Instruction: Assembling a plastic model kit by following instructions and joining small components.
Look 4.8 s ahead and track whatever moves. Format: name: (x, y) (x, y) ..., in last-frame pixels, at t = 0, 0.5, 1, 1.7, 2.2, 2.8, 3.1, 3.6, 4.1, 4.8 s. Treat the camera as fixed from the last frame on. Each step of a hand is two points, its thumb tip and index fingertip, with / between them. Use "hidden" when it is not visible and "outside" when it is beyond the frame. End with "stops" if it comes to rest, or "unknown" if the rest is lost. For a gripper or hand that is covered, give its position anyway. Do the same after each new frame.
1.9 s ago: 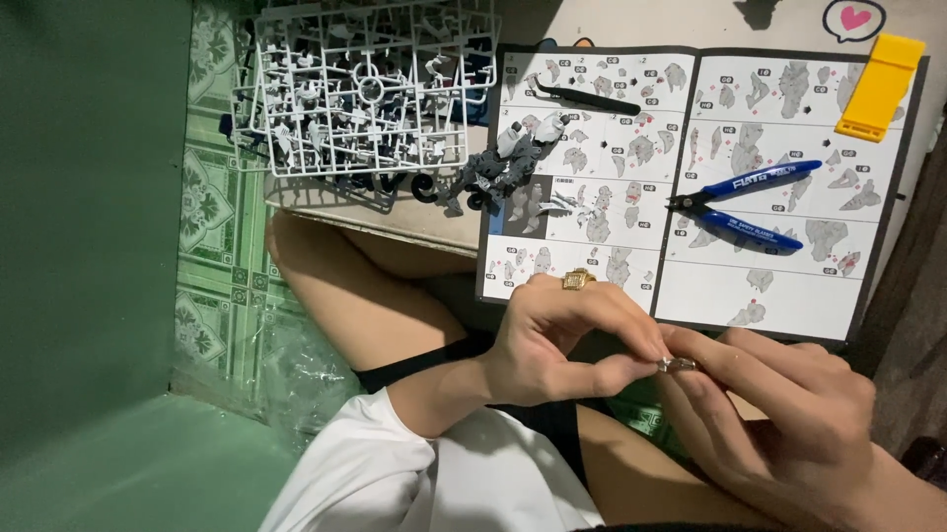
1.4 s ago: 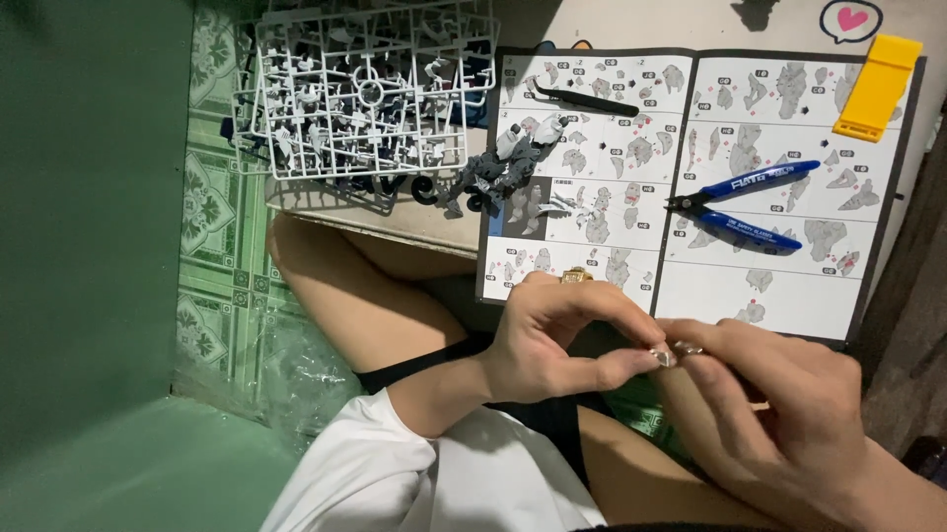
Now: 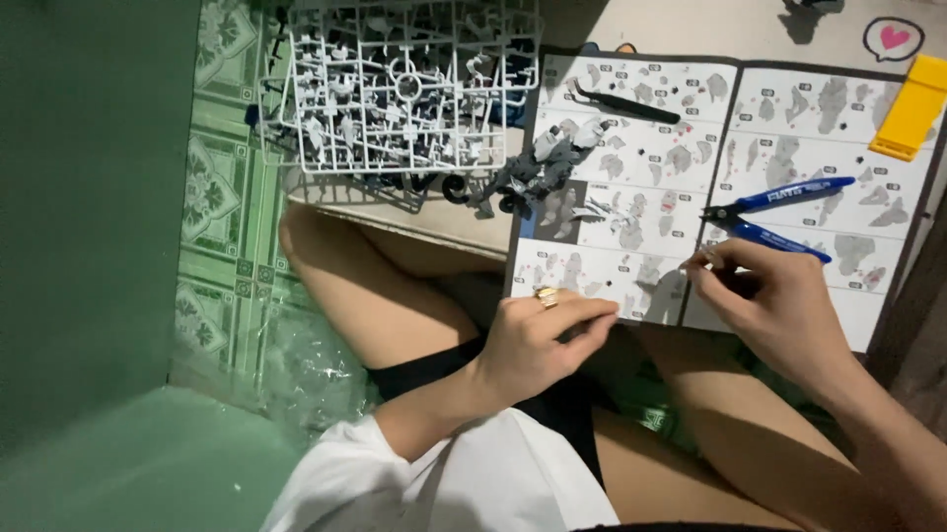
black hobby knife: (719, 266) (696, 218) (825, 157) (823, 143) stops
grey and white model leg: (558, 166) (558, 166) (558, 166) (559, 161) (551, 193) (551, 228) (529, 228) (552, 236) (602, 230) (614, 238)
tiny white plastic part: (690, 265) (652, 198) hidden hidden hidden hidden hidden hidden hidden hidden
slim white armor piece: (596, 211) (596, 211) (596, 211) (596, 211) (585, 211) (636, 190) (697, 190) (739, 228) (681, 277) (676, 275)
left hand: (607, 320)/(608, 307) (506, 218)/(502, 205) (554, 206)/(540, 178) (548, 182)/(543, 137) (524, 239)/(529, 172) (523, 256)/(534, 202) (513, 245)/(518, 201) (551, 256)/(566, 214) (596, 257)/(617, 197) (595, 267)/(613, 211)
right hand: (697, 276)/(697, 267) (649, 214)/(660, 201) (798, 165)/(808, 140) (610, 205)/(600, 178) (600, 208)/(591, 198) (641, 192)/(634, 184) (699, 192)/(701, 189) (759, 210)/(755, 201) (701, 265)/(692, 247) (699, 259)/(687, 246)

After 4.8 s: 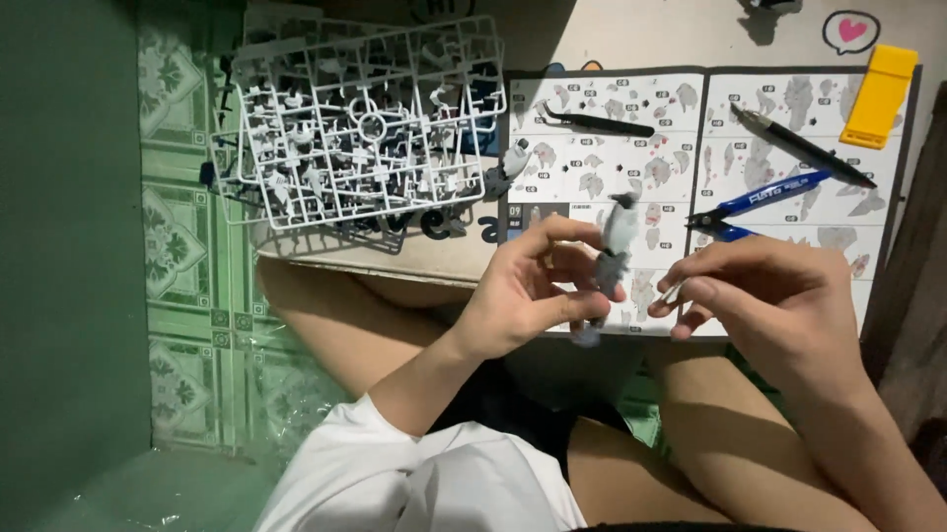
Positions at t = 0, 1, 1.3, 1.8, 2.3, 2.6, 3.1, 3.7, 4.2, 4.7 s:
grey and white model leg: (610, 267) (625, 286) (638, 286) (635, 284) (642, 275) (647, 275) (645, 274) (641, 270) (650, 268) (650, 275)
slim white armor piece: (673, 294) (661, 317) (666, 313) (659, 307) (654, 298) (659, 298) (659, 292) (652, 287) (659, 287) (660, 292)
left hand: (598, 307)/(609, 248) (621, 330)/(637, 264) (633, 342)/(625, 310) (631, 335)/(624, 307) (639, 315)/(640, 280) (645, 321)/(635, 291) (649, 319)/(632, 289) (638, 309)/(625, 287) (632, 303)/(641, 270) (635, 316)/(646, 208)
right hand: (698, 284)/(684, 271) (682, 311)/(676, 296) (684, 309)/(677, 289) (681, 311)/(671, 288) (674, 296)/(668, 272) (675, 303)/(671, 292) (672, 298)/(667, 290) (664, 295)/(660, 288) (671, 289)/(663, 287) (676, 300)/(662, 291)

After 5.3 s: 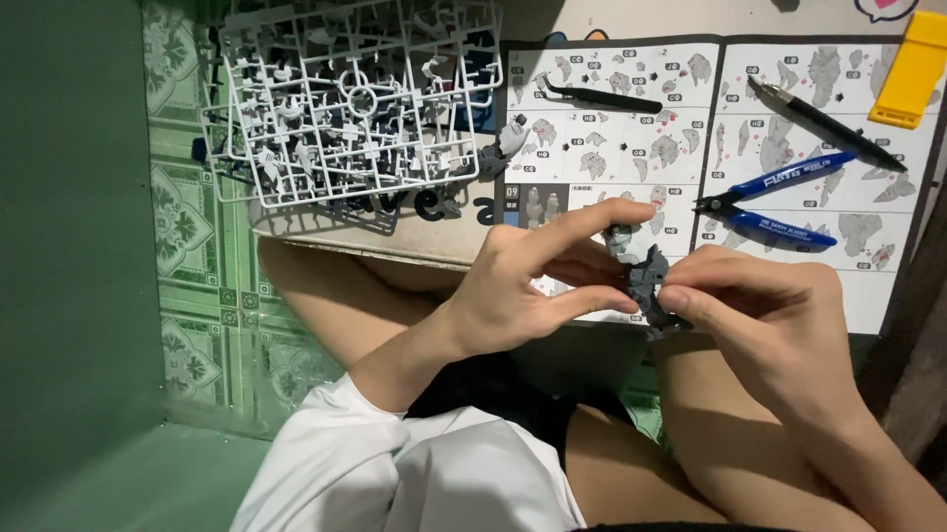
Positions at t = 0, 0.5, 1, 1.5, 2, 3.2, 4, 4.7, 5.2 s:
grey and white model leg: (647, 276) (652, 274) (641, 256) (632, 273) (621, 262) (592, 273) (595, 273) (600, 261) (484, 231)
slim white armor piece: (658, 291) (664, 286) (665, 271) (657, 283) (651, 278) (632, 283) (630, 285) (629, 268) (499, 225)
left hand: (625, 308)/(641, 210) (633, 302)/(641, 215) (626, 291)/(625, 210) (631, 294)/(630, 249) (624, 294)/(626, 230) (605, 300)/(606, 262) (598, 290)/(613, 265) (584, 283)/(589, 242) (482, 251)/(471, 224)
right hand: (673, 299)/(666, 290) (679, 294)/(670, 284) (683, 280)/(673, 265) (678, 298)/(672, 284) (673, 305)/(663, 258) (664, 310)/(660, 274) (664, 304)/(658, 281) (657, 289)/(655, 261) (674, 246)/(660, 214)

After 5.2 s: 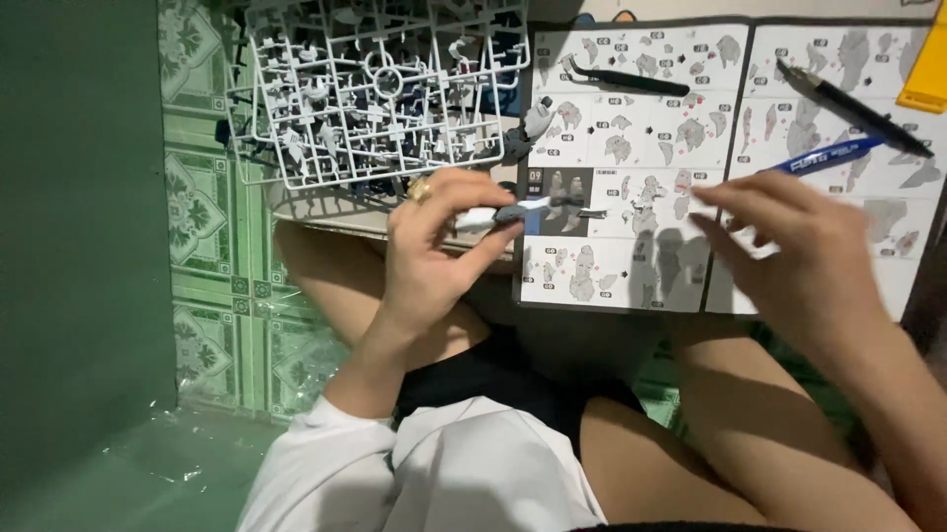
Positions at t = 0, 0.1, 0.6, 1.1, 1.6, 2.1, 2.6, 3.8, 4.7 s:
grey and white model leg: (511, 213) (505, 215) (519, 184) (545, 195) stops
grey and white model leg: (519, 142) (519, 142) (504, 108) (487, 71) (547, 59) (600, 146) (648, 206) (676, 203) (669, 209)
slim white armor piece: hidden hidden (613, 175) hidden hidden hidden (686, 214) (691, 217) (684, 226)
left hand: (514, 230)/(506, 203) (500, 227)/(488, 201) (514, 210)/(499, 187) (492, 132)/(489, 124) (574, 87)/(534, 23) (574, 162)/(588, 116) (636, 236)/(647, 173) (658, 227)/(659, 189) (655, 246)/(679, 150)
right hand: (704, 226)/(690, 194) (664, 237)/(649, 200) (620, 187)/(613, 173) (660, 199)/(650, 182) (587, 233)/(578, 222) (693, 206)/(680, 188) (709, 224)/(698, 204) (709, 234)/(695, 226) (705, 232)/(688, 229)

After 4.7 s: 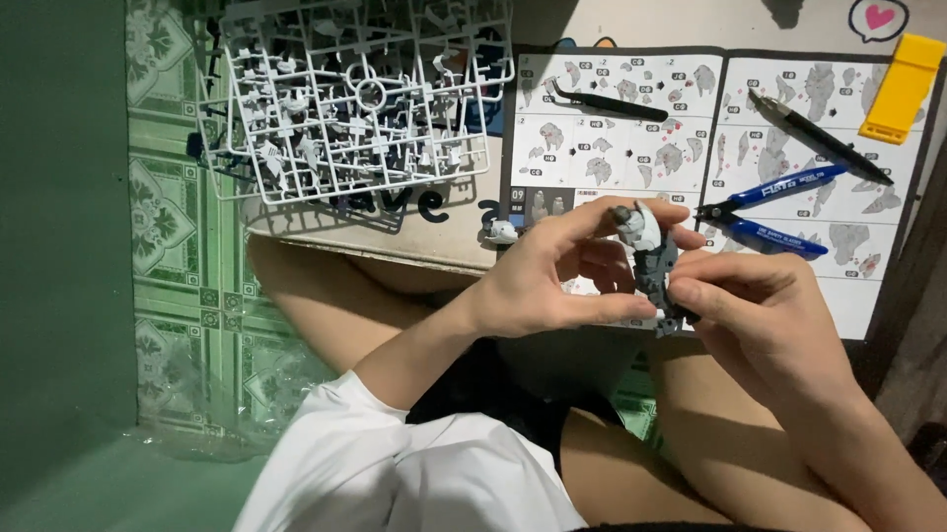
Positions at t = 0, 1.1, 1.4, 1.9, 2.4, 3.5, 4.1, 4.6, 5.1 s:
grey and white model leg: (654, 266) (544, 236) (494, 244) (507, 270) (551, 258) (524, 247) (525, 244) (550, 268) (588, 282)
slim white armor piece: (667, 281) (564, 232) (506, 243) (539, 258) (568, 272) hidden hidden hidden (594, 307)
small white plastic part: hidden hidden hidden (621, 229) (641, 248) (705, 241) (713, 236) (687, 266) (661, 298)
left hand: (644, 312)/(667, 220) (534, 248)/(548, 214) (474, 252)/(486, 203) (495, 268)/(488, 256) (544, 273)/(559, 239) (527, 253)/(515, 180) (531, 256)/(525, 178) (553, 285)/(556, 201) (581, 305)/(601, 210)
right hand: (688, 288)/(671, 283) (710, 251)/(693, 222) (673, 249)/(665, 222) (632, 245)/(630, 229) (655, 256)/(653, 242) (719, 249)/(713, 234) (725, 246)/(719, 228) (700, 271)/(692, 253) (686, 298)/(673, 284)

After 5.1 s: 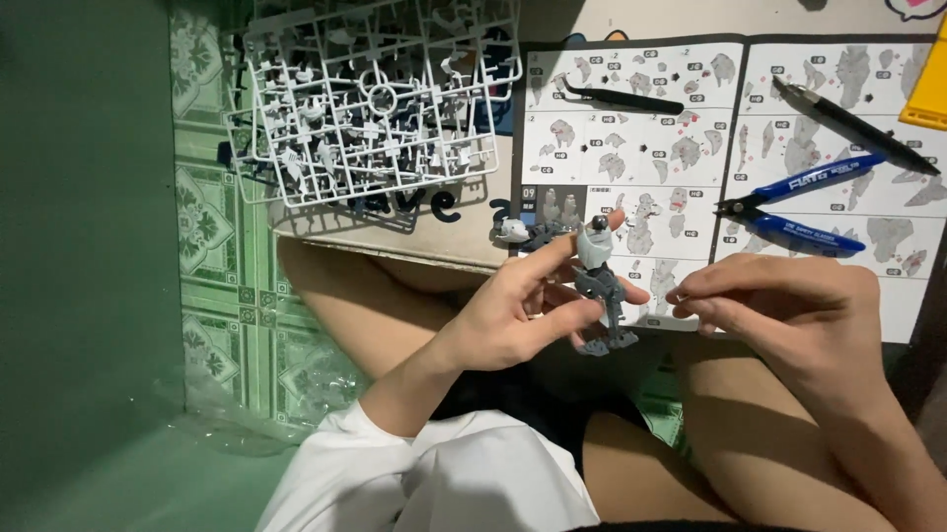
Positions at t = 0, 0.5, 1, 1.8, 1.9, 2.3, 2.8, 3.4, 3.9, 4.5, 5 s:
grey and white model leg: (599, 285) (620, 294) (632, 303) (530, 236) (493, 223) (471, 205) (483, 216) (506, 216) (522, 207) (587, 272) (595, 284)
slim white armor piece: (605, 312) (623, 319) (632, 331) (542, 261) (504, 243) hidden hidden hidden hidden hidden hidden
small white plastic part: (681, 301) (666, 316) (675, 331) (676, 267) (676, 251) (667, 221) (675, 228) (708, 228) (767, 242) (752, 251) (731, 268)
left hand: (591, 310)/(613, 210) (603, 319)/(624, 225) (608, 329)/(626, 234) (523, 263)/(516, 179) (494, 243)/(485, 161) (470, 239)/(455, 176) (486, 247)/(474, 204) (505, 245)/(491, 205) (519, 234)/(516, 188) (570, 302)/(610, 246) (579, 312)/(613, 254)
right hand: (708, 302)/(694, 287) (696, 317)/(683, 304) (697, 332)/(687, 320) (691, 273)/(682, 260) (688, 265)/(683, 248) (682, 249)/(669, 225) (689, 245)/(681, 229) (720, 241)/(716, 222) (779, 245)/(779, 227) (767, 260)/(761, 242) (742, 269)/(737, 255)

